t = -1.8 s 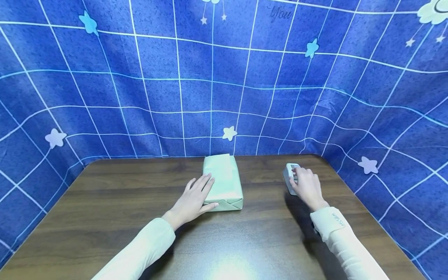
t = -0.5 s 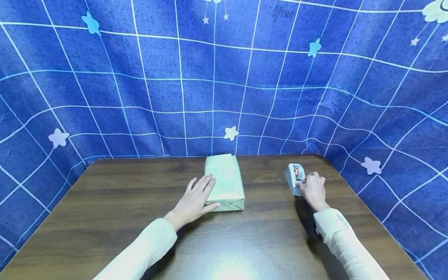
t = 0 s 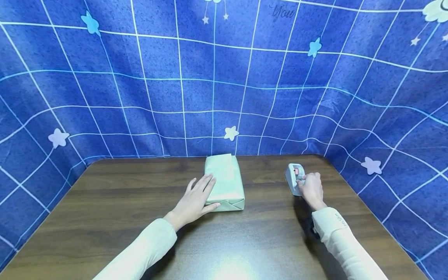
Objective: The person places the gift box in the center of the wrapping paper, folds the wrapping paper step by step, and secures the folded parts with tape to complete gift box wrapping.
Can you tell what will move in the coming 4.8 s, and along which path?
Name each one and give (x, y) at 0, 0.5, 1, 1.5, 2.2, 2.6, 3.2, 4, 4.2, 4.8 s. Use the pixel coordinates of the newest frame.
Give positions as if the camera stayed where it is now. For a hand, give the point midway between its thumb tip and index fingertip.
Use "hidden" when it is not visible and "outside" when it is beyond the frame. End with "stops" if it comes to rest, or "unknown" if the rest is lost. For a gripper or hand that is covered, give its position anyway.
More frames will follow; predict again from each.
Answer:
piece of clear tape: hidden hidden hidden hidden (302, 185) (302, 185) (301, 186) (305, 190) (303, 184) (275, 178)
right hand: (296, 181) (301, 181) (302, 183) (302, 185) (301, 194) (301, 191) (303, 192) (305, 194) (302, 187) (272, 178)

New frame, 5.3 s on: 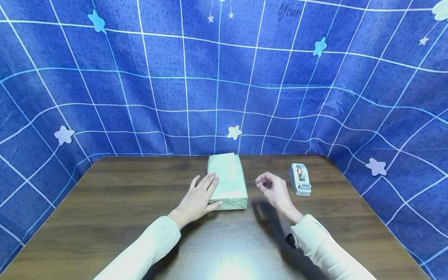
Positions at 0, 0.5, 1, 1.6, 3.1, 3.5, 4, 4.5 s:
piece of clear tape: (256, 184) (246, 188) (241, 192) (233, 200) (230, 196) stops
right hand: (253, 183) (242, 188) (237, 192) (230, 203) (226, 198) stops

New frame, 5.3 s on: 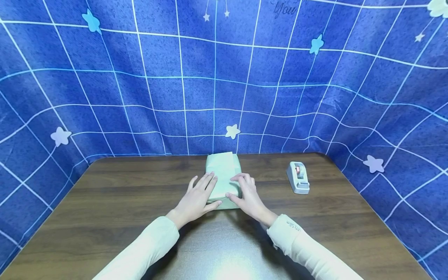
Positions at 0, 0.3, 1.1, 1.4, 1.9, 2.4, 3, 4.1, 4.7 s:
left hand: (214, 189) (214, 189) (214, 184) (206, 175) (206, 178) (206, 172) (204, 178) (214, 173) (206, 166)
right hand: (224, 188) (224, 185) (234, 177) (234, 176) (232, 177) (233, 171) (236, 178) stops

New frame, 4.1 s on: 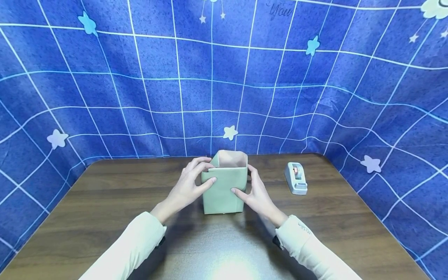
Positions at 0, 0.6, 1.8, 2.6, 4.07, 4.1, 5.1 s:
left hand: (211, 174) (204, 167) (207, 172) (205, 171) stops

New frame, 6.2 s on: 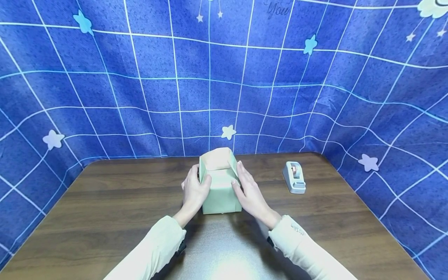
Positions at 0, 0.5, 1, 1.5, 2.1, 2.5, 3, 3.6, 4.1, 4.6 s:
right hand: (231, 171) (226, 176) (222, 177) (227, 170) (231, 168) stops

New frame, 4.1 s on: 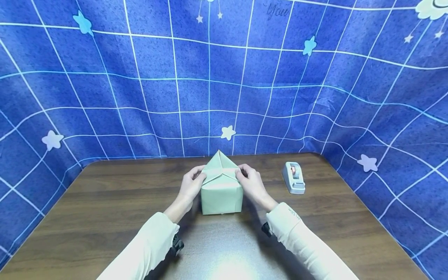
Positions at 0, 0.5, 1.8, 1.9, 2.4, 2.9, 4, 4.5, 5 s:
left hand: (202, 171) (206, 171) (205, 170) (203, 169) (202, 169) (202, 172) (207, 177) stops

